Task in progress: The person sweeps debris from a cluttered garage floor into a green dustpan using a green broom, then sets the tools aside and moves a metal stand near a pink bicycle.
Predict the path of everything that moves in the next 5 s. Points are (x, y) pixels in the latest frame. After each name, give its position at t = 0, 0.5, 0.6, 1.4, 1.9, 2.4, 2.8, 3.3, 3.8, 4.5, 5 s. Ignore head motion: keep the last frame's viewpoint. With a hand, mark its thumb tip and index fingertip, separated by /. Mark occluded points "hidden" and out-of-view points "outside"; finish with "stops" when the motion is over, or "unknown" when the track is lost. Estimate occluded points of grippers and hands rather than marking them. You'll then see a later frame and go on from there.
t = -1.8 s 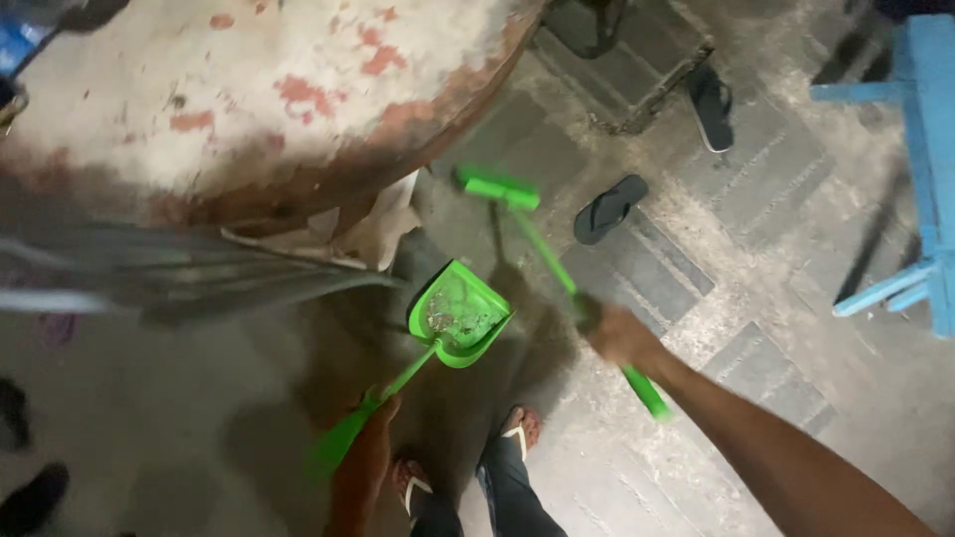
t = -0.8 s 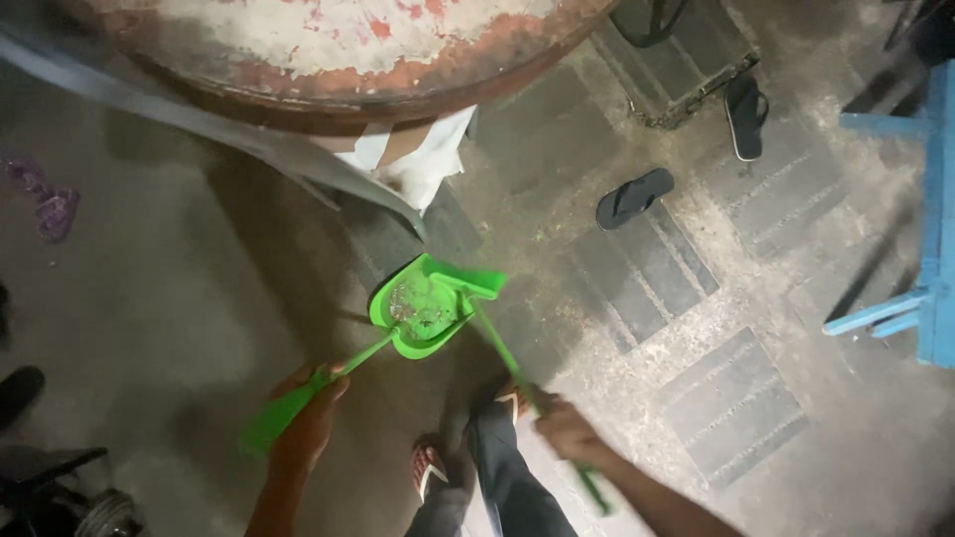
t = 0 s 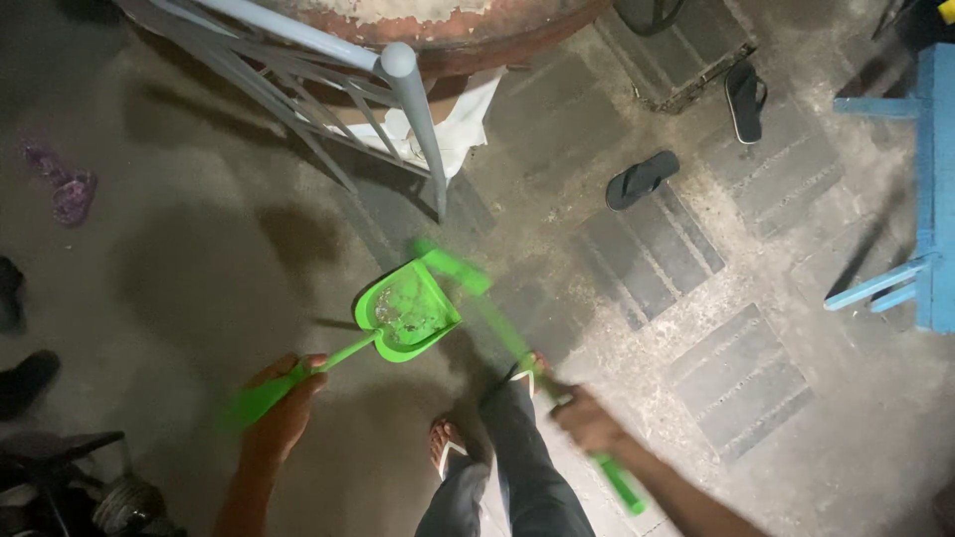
green broom: (510, 340) (543, 369) (568, 376) (702, 513) outside outside outside outside outside outside outside
green long-handled dustpan: (395, 321) (457, 322) (476, 325) (620, 388) (715, 466) (760, 522) outside outside outside outside outside
left hand: (320, 377)/(326, 369) (399, 364)/(403, 352) (422, 363)/(424, 353) (559, 396)/(562, 395) (670, 441)/(676, 436) (726, 496)/(735, 492) (765, 535)/(777, 536) outside outside outside outside
right hand: (554, 413)/(548, 376) (576, 418)/(573, 427) (603, 463)/(603, 430) outside outside outside outside outside outside outside outside

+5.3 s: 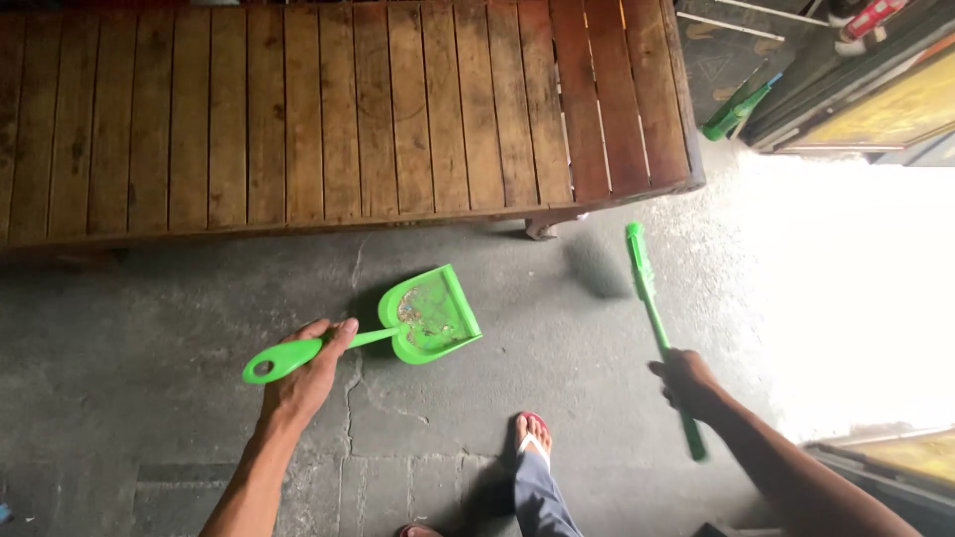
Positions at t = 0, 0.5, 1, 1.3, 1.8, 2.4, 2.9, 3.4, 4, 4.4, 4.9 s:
green broom: (657, 325) (538, 327) (501, 321) (518, 275) (496, 295) (407, 308) (325, 370) (317, 337) (237, 326) (150, 280) (153, 395)
green long-handled dustpan: (416, 322) (428, 294) (370, 301) (304, 315) (237, 337) (180, 378) (117, 429) (70, 448) outside outside outside
left hand: (351, 319)/(342, 327) (340, 310)/(343, 323) (294, 302)/(304, 326) (212, 332)/(225, 368) (161, 367)/(171, 402) (74, 439)/(104, 462) (26, 479)/(63, 495) outside/(40, 506) outside outside outside
right hand: (646, 369)/(650, 367) (578, 375)/(563, 358) (538, 356)/(535, 353) (531, 313)/(523, 300) (517, 339)/(514, 322) (446, 349)/(433, 317) (387, 395)/(382, 391) (337, 349)/(339, 348) (260, 328)/(264, 330) (192, 287)/(183, 269) (214, 355)/(198, 352)

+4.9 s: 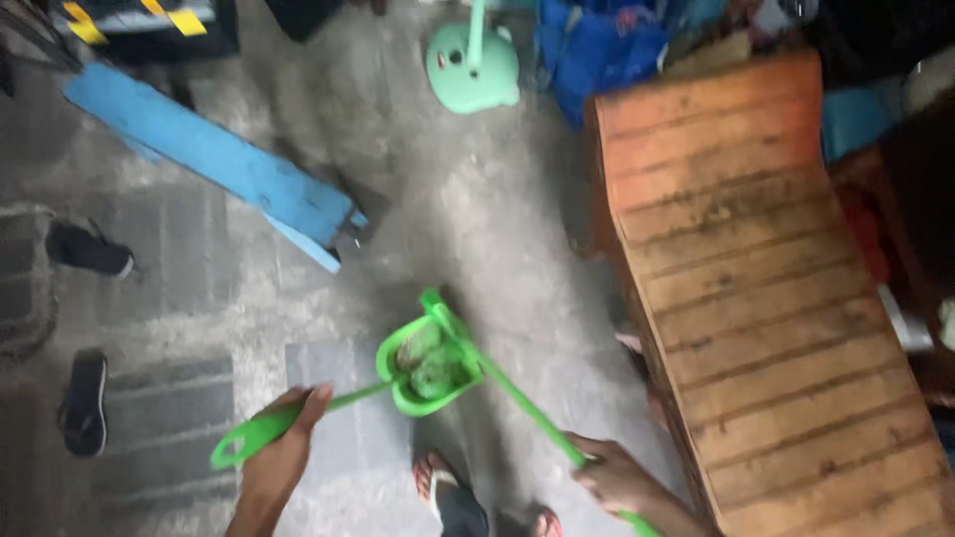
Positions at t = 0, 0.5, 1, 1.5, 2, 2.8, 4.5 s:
green broom: (515, 395) (480, 358) (522, 273) (473, 291) (500, 251) (489, 218) (475, 220)
green long-handled dustpan: (416, 371) (340, 316) (294, 310) (317, 265) (391, 176) (391, 147) (195, 297)
left hand: (325, 387)/(323, 395) (273, 330)/(258, 369) (203, 334)/(214, 363) (254, 281)/(250, 323) (341, 196)/(340, 231) (330, 178)/(341, 201) (126, 348)/(154, 360)
right hand: (579, 474)/(565, 433) (498, 397)/(495, 401) (525, 329)/(528, 326) (538, 352)/(517, 346) (528, 290)/(515, 269) (541, 246)/(522, 227) (502, 254)/(498, 238)

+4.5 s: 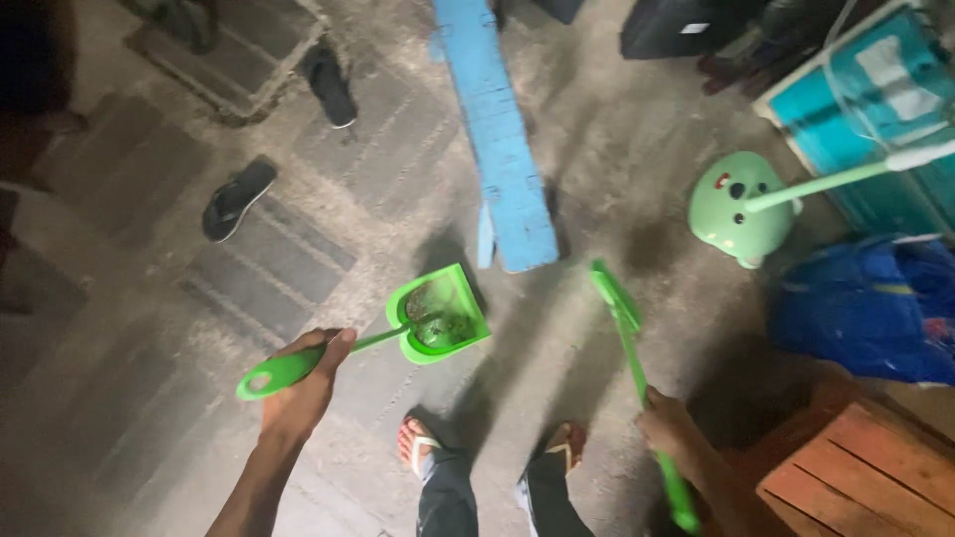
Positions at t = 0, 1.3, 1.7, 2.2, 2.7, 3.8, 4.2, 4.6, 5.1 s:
green broom: (634, 365) (452, 279) (441, 350) (434, 393) (424, 442) (428, 379) (344, 391) (399, 252) (312, 260)
green long-handled dustpan: (425, 321) (253, 324) (235, 343) (249, 399) (242, 436) (110, 421) (126, 394) (140, 306) (150, 229)
left hand: (354, 330)/(357, 342) (168, 364)/(188, 382) (172, 373)/(173, 405) (170, 438)/(184, 442) (162, 476)/(174, 480) (31, 446)/(43, 469) (85, 404)/(92, 425) (22, 322)/(66, 339) (74, 267)/(93, 278)
right hand: (634, 421)/(638, 396) (469, 332)/(473, 318) (474, 405)/(477, 371) (474, 451)/(470, 421) (433, 505)/(434, 499) (428, 434)/(432, 438) (369, 443)/(371, 451) (420, 297)/(416, 305) (357, 310)/(358, 318)

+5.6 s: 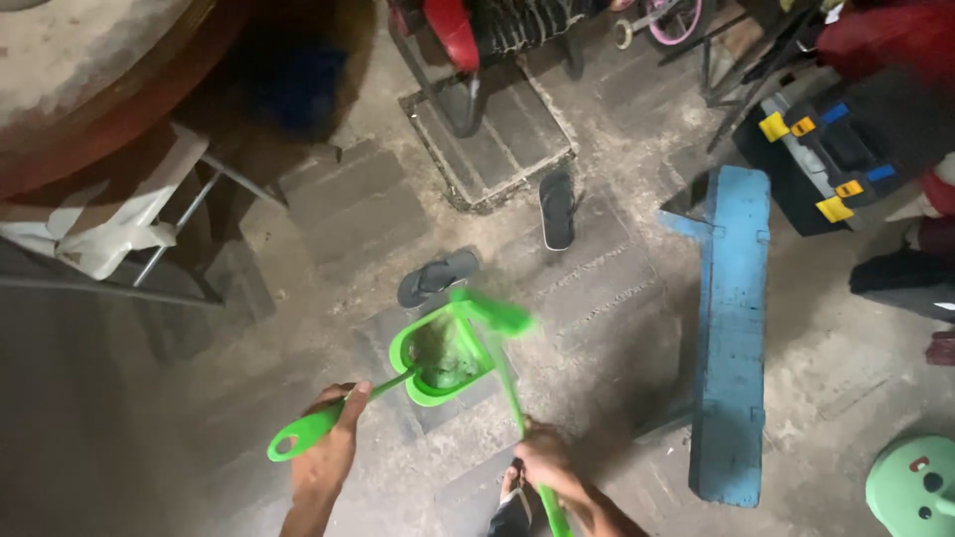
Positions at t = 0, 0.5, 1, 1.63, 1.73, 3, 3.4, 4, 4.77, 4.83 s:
green broom: (510, 391) (542, 369) (447, 341) (388, 396) (430, 380) (434, 373) (565, 299) (635, 240) (612, 174) (634, 162)
green long-handled dustpan: (430, 359) (320, 353) (284, 317) (264, 329) (267, 329) hidden hidden (556, 102) (599, 7) (602, 4)
left hand: (359, 387)/(359, 399) (229, 392)/(243, 404) (192, 339)/(203, 354) (189, 350)/(185, 366) (198, 352)/(193, 371) unknown
right hand: (523, 456)/(520, 438) (547, 424)/(547, 408) (453, 390)/(456, 386) (405, 461)/(403, 437) (449, 447)/(453, 413) (467, 432)/(460, 419) (571, 369)/(561, 361) (637, 305)/(645, 308) (614, 194)/(616, 191) (639, 194)/(640, 187)

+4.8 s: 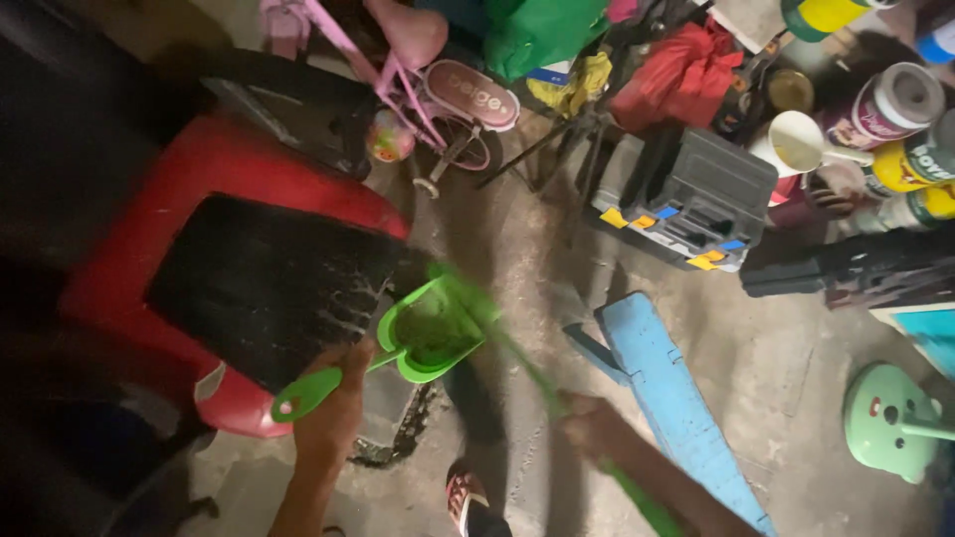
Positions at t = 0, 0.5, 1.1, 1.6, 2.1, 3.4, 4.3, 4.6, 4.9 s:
green broom: (534, 377) (532, 393) (610, 442) (559, 454) (568, 449) outside outside outside outside
green long-handled dustpan: (419, 337) (427, 331) (483, 337) (533, 357) (556, 366) outside outside outside outside
left hand: (363, 347)/(366, 364) (376, 337)/(375, 350) (460, 331)/(451, 343) (535, 351)/(518, 360) (548, 367)/(531, 373) outside outside outside outside
right hand: (564, 428)/(556, 399) (570, 459)/(562, 428) (630, 483)/(636, 517) (583, 530)/(581, 506) (570, 481)/(581, 479) outside outside outside outside

